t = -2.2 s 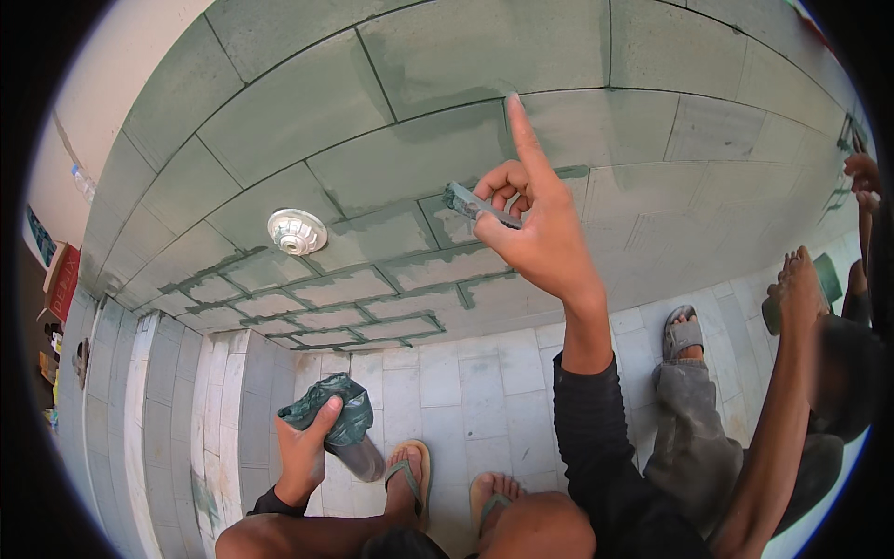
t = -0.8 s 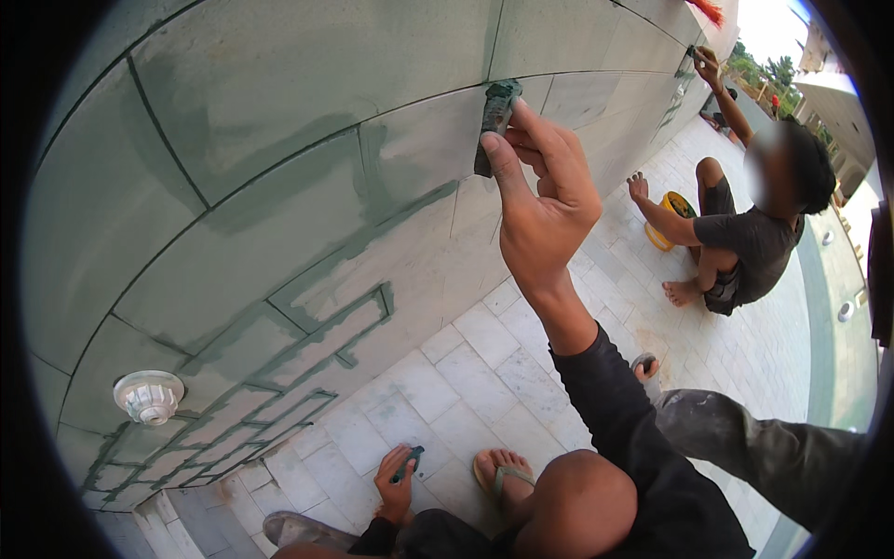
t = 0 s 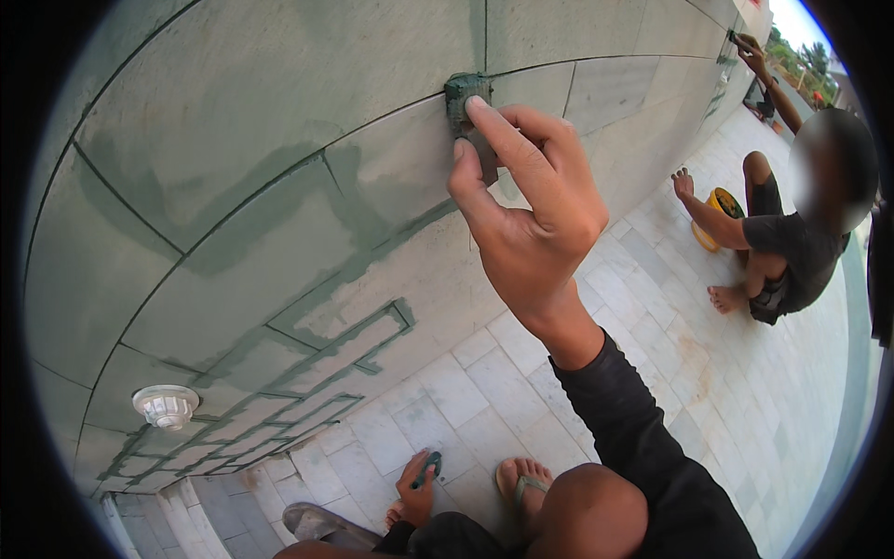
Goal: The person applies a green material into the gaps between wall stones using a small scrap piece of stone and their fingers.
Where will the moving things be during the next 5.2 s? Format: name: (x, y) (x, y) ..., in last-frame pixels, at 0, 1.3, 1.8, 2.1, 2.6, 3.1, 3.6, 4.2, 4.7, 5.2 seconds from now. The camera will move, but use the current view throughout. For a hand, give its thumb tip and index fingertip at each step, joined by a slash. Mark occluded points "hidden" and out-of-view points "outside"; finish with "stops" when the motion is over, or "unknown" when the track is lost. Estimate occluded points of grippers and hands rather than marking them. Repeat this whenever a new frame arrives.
narrow gray applicator strip with green tip: (474, 129) (515, 124) (497, 150) (474, 156) (494, 214) (463, 437) (469, 435) (462, 448) (464, 450) (470, 450)
flat scrap piece covered in green grout: (427, 468) (428, 467) (429, 467) (428, 467) (427, 467) (437, 460) (438, 455) (443, 452) (447, 453) (453, 449)
left hand: (431, 467)/(427, 455) (432, 465)/(428, 454) (431, 465)/(429, 454) (431, 466)/(428, 455) (431, 462)/(427, 451) (444, 455)/(438, 447) (446, 455)/(437, 445) (440, 468)/(438, 448) (441, 469)/(442, 446) (447, 465)/(446, 446)
right hand: (473, 147)/(474, 105) (507, 130)/(504, 88) (497, 155)/(490, 108) (475, 164)/(462, 117) (499, 225)/(476, 181) (464, 435)/(458, 429) (468, 431)/(465, 427) (460, 440)/(460, 446) (463, 443)/(463, 447) (471, 443)/(470, 445)

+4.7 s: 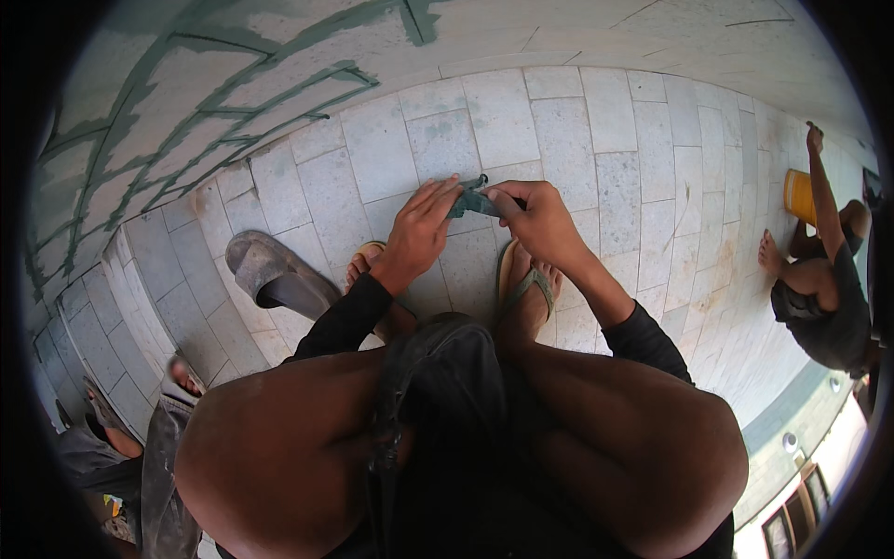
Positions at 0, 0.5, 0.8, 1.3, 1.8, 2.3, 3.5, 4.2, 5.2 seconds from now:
narrow gray applicator strip with green tip: (489, 205) (497, 209) (494, 228) hidden hidden hidden hidden hidden hidden
flat scrap piece covered in green grout: (461, 198) (469, 196) (463, 190) (438, 208) stops
left hand: (443, 217)/(459, 186) (452, 215)/(463, 188) (449, 210)/(457, 181) (439, 217)/(435, 194) unknown
right hand: (495, 195)/(488, 200) (504, 200)/(498, 202) (498, 216)/(484, 228) unknown

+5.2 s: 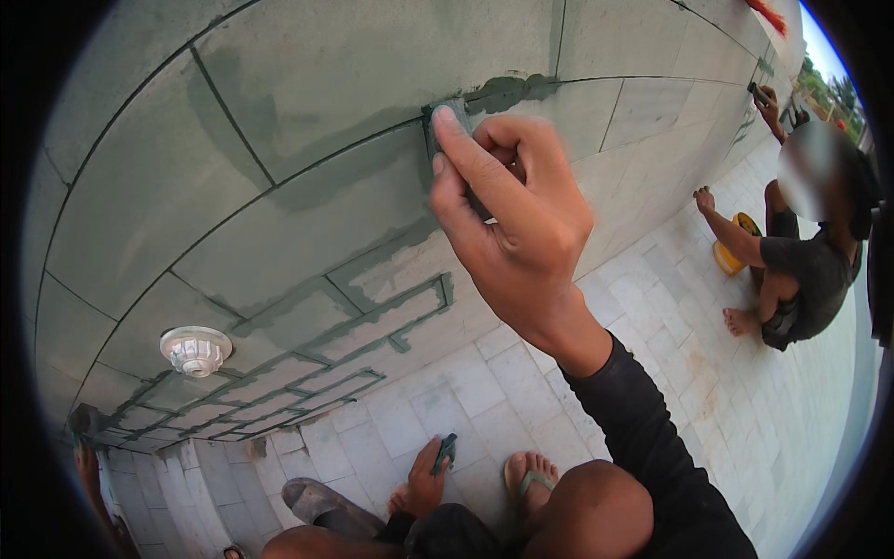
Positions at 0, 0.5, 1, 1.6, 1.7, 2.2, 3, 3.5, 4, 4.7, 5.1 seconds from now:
narrow gray applicator strip with green tip: (450, 157) (471, 243) (551, 110) (557, 131) (536, 138) (495, 283) (523, 332) (495, 306) (493, 138) (487, 132) (483, 149)
right hand: (454, 170)/(443, 124) (477, 254)/(463, 213) (556, 113)/(561, 78) (548, 115)/(544, 85) (535, 120)/(530, 90) (520, 265)/(473, 253) (541, 307)/(490, 316) (517, 294)/(477, 282) (491, 160)/(510, 125) (489, 149)/(494, 132) (479, 164)/(496, 143)

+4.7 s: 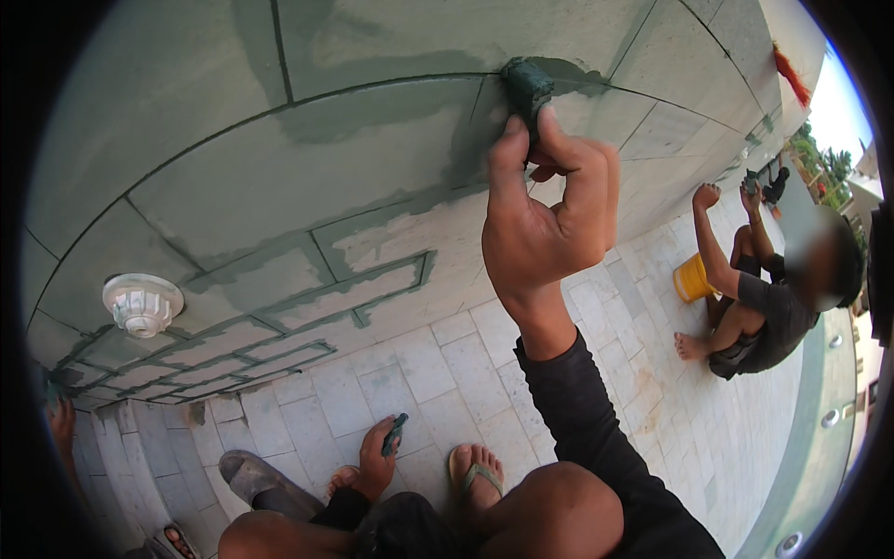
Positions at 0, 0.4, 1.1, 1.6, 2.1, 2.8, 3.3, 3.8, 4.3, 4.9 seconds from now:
narrow gray applicator strip with green tip: (527, 109) (518, 125) (543, 123) (532, 139) (506, 104) (528, 136) (510, 107) (506, 131) (416, 368) (423, 428)
right hand: (519, 128)/(539, 111) (506, 140)/(538, 122) (511, 132)/(557, 103) (520, 146)/(547, 108) (500, 106)/(516, 85) (510, 127)/(529, 91) (496, 107)/(515, 84) (489, 117)/(506, 84) (420, 376)/(412, 358) (423, 424)/(420, 423)

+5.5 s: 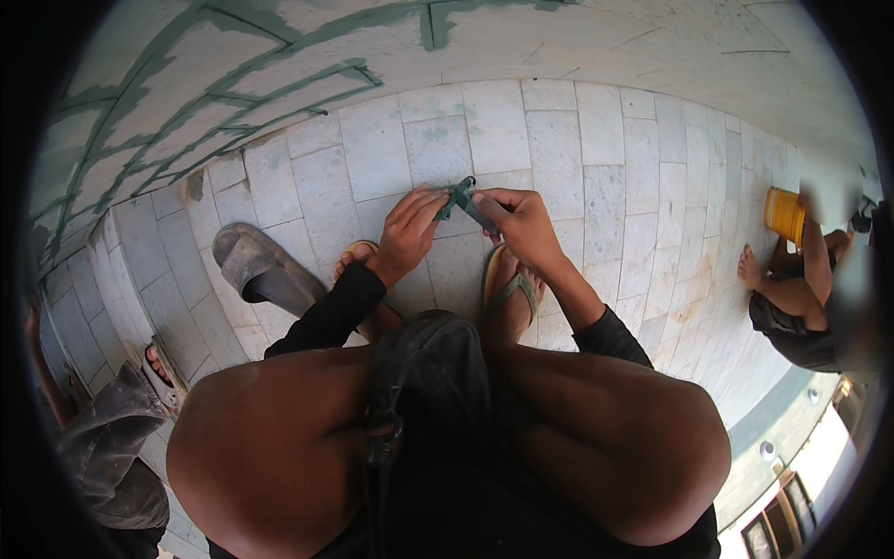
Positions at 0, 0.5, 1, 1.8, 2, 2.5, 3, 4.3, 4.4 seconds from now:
narrow gray applicator strip with green tip: (478, 211) (473, 215) (454, 228) hidden hidden hidden hidden hidden hidden
flat scrap piece covered in green grout: (453, 200) (450, 197) (433, 192) (420, 215) (418, 217) stops
left hand: (435, 215)/(445, 197) (428, 212)/(442, 193) (418, 213)/(419, 198) stops
right hand: (477, 197)/(468, 204) (475, 203)/(464, 211) (458, 214)/(437, 213) unknown

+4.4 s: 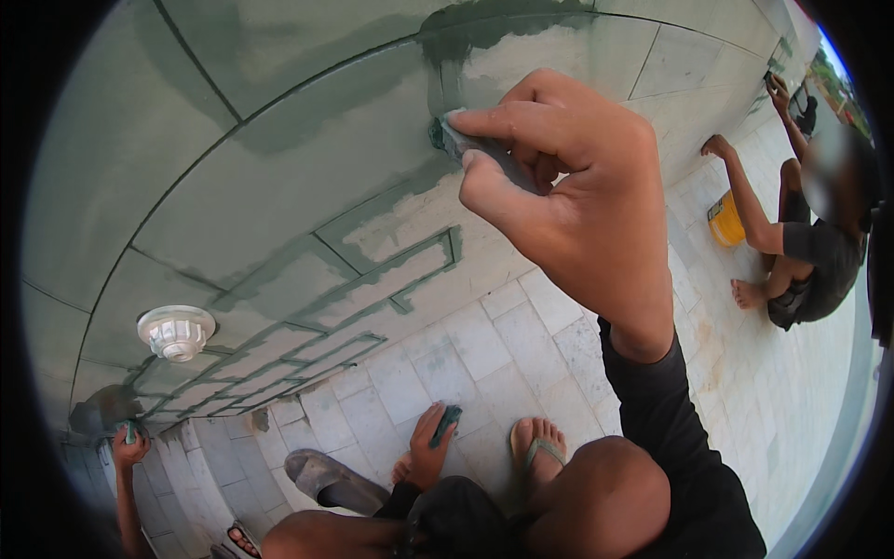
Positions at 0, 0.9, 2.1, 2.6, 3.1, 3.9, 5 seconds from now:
narrow gray applicator strip with green tip: (489, 151) (501, 286) (485, 274) (408, 230) (414, 241) (429, 84) (348, 154)
right hand: (492, 156)/(469, 118) (511, 295)/(499, 260) (492, 287)/(490, 215) (427, 248)/(387, 43) (440, 262)/(395, 66) (422, 109)/(437, 43) (332, 111)/(352, 79)

